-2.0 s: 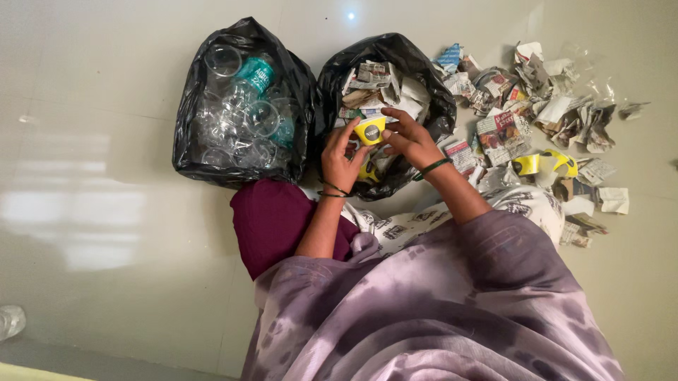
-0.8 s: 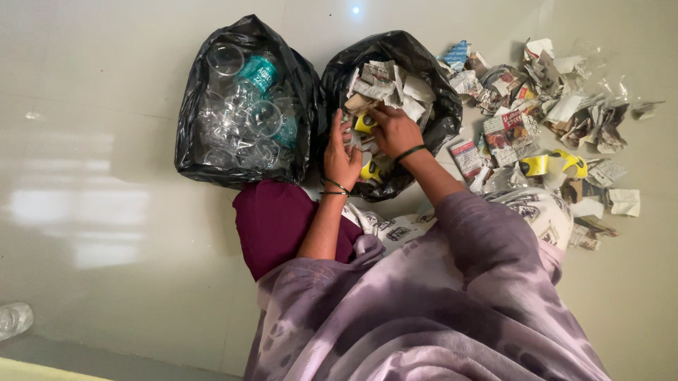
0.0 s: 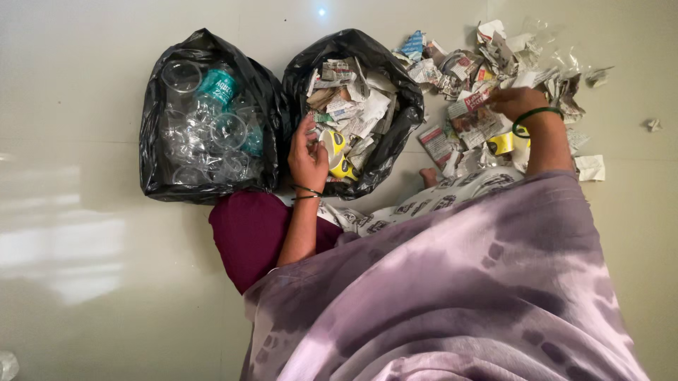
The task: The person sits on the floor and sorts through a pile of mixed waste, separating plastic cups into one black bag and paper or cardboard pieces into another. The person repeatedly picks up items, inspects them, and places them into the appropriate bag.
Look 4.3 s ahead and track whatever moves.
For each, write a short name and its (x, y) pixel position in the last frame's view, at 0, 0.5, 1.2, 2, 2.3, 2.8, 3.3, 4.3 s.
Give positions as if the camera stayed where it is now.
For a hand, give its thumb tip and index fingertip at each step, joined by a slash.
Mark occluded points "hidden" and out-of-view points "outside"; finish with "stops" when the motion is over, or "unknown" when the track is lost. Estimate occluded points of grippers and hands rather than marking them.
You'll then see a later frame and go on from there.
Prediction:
newspaper piece with colorful portraits: (475, 114) (474, 118) (360, 141) (345, 143) (346, 129) (345, 130) (355, 143) (349, 142)
left hand: (321, 144)/(309, 117) (319, 140)/(314, 118) (368, 156)/(350, 132) (341, 143)/(315, 128) (350, 148)/(345, 135) (319, 139)/(323, 141) (344, 147)/(339, 132) (342, 148)/(331, 123)
right hand: (490, 107)/(488, 97) (475, 123)/(473, 112) (385, 129)/(372, 126) (366, 135)/(366, 138) (358, 139)/(356, 141) (379, 123)/(378, 124) (373, 126)/(364, 127) (374, 143)/(354, 109)

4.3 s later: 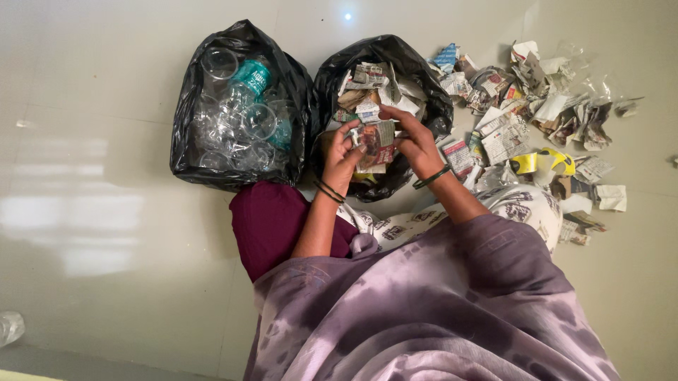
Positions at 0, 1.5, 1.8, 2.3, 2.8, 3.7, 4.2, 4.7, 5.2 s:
newspaper piece with colorful portraits: (376, 141) (356, 123) (362, 117) (370, 119) stops
yellow paper cup: (524, 164) (524, 164) (524, 164) (524, 164) (524, 164) (429, 127) (374, 140) (376, 136) (377, 136)
left hand: (366, 146)/(357, 121) (337, 138)/(331, 124) (346, 137)/(339, 120) (349, 135)/(342, 117) (347, 133)/(340, 117) (374, 150)/(365, 123) (377, 151)/(368, 121) (372, 152)/(363, 118) (360, 147)/(357, 116)
right hand: (400, 144)/(385, 109) (363, 133)/(359, 125) (362, 134)/(355, 125) (473, 98)/(465, 90) (533, 151)/(539, 143) (442, 125)/(441, 131) (389, 139)/(382, 130) (385, 129)/(385, 134) (380, 134)/(381, 120)

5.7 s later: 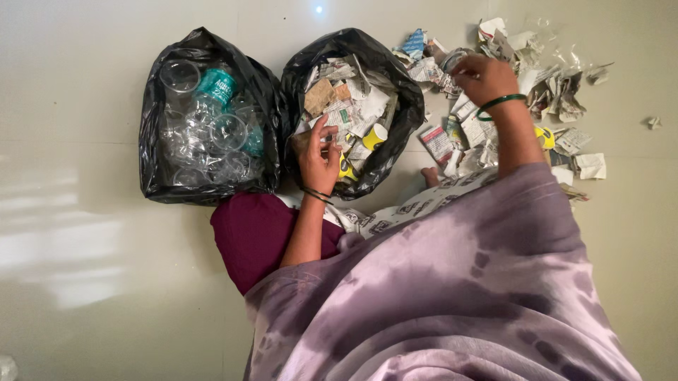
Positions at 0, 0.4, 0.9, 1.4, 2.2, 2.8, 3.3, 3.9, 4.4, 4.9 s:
newspaper piece with black text: (477, 128) (485, 127) (461, 116) (361, 132) (334, 137) (324, 130) (327, 129) (341, 131) (344, 127) (340, 131)
left hand: (332, 146)/(324, 116) (335, 143)/(325, 115) (348, 142)/(342, 123) (362, 156)/(360, 136) (351, 147)/(327, 122) (317, 136)/(297, 145) (327, 141)/(330, 133) (325, 136)/(332, 139) (313, 138)/(323, 133) (340, 146)/(335, 132)
right hand: (454, 77)/(453, 73) (482, 129)/(475, 121) (471, 100)/(465, 96) (383, 132)/(375, 116) (347, 155)/(342, 126) (358, 140)/(354, 132) (348, 152)/(341, 131) (359, 129)/(361, 133) (371, 119)/(371, 127) (369, 120)/(360, 116)

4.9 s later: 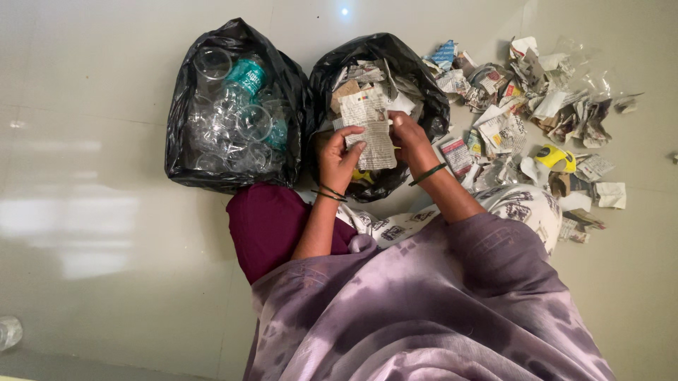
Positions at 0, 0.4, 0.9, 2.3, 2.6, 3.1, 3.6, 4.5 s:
newspaper piece with pink stripes: (458, 156) (458, 156) (458, 156) (458, 156) (458, 156) (454, 157) (392, 123) (371, 122)
left hand: (364, 145)/(361, 131) (364, 144)/(362, 126) (364, 144)/(361, 139) (353, 147)/(350, 125) (350, 143)/(352, 123) (352, 137)/(358, 123) (378, 146)/(381, 125) (340, 132)/(351, 124)
right hand: (396, 122)/(387, 118) (386, 134)/(393, 101) (383, 145)/(381, 135) (363, 142)/(358, 124) (459, 103)/(451, 100) (449, 145)/(453, 134) (416, 138)/(409, 135) (408, 133)/(408, 129)

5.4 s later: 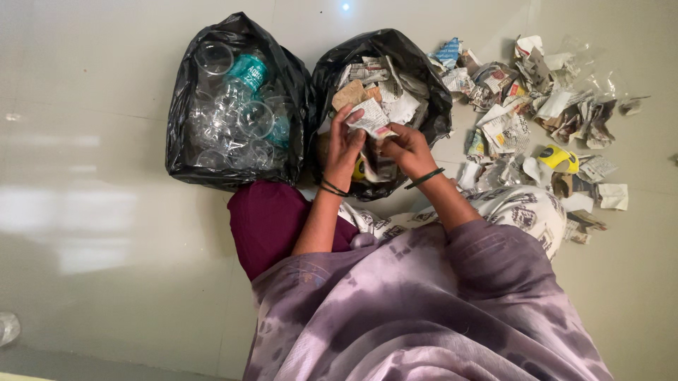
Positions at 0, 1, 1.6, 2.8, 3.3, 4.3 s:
newspaper piece with pink stripes: (371, 125) (367, 143) (362, 139) (376, 126) (374, 135) (373, 135)
left hand: (361, 135)/(351, 109) (356, 134)/(350, 112) (334, 123)/(335, 102) (359, 136)/(354, 126) (362, 137)/(357, 123) (367, 137)/(355, 122)
right hand: (379, 144)/(376, 141) (383, 148)/(375, 135) (380, 149)/(381, 147) (394, 135)/(395, 111) (386, 139)/(383, 135) (381, 142)/(377, 132)

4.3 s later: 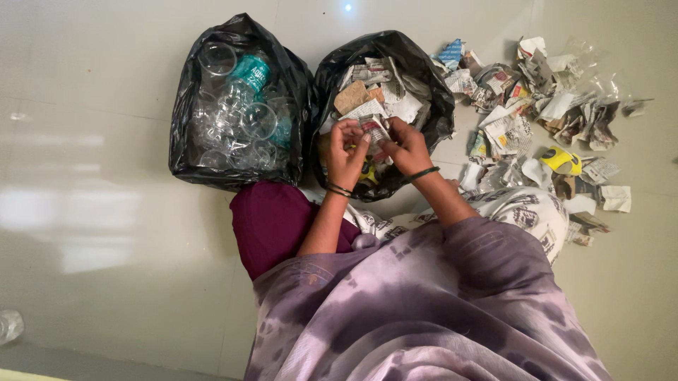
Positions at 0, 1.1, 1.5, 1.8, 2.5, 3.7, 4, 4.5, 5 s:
newspaper piece with pink stripes: (374, 135) (360, 99) (355, 102) (350, 101) (370, 99) stops
yellow paper cup: (556, 159) (556, 159) (556, 159) (556, 159) (556, 159) (556, 159) (556, 159) (556, 159) (522, 111)
yellow paper cup: (575, 167) (575, 167) (575, 167) (575, 167) (575, 167) (575, 167) (575, 167) (575, 167) (554, 123)
white folded paper scrap: (615, 198) (615, 198) (615, 198) (615, 198) (615, 198) (615, 198) (615, 198) (625, 183) (543, 158)
bunch of torn newspaper scraps: (554, 186) (554, 186) (554, 186) (554, 186) (554, 186) (554, 186) (515, 150) (503, 150) (497, 149)
left hand: (368, 138)/(356, 123) (334, 127)/(329, 118) (334, 126)/(324, 115) stops
right hand: (382, 143)/(378, 133) (377, 99)/(384, 88) (350, 135)/(351, 105) (354, 128)/(349, 107) (626, 157)/(657, 152) (531, 199)/(550, 192) (520, 160)/(516, 162) (610, 169)/(635, 172) (535, 159)/(538, 149)

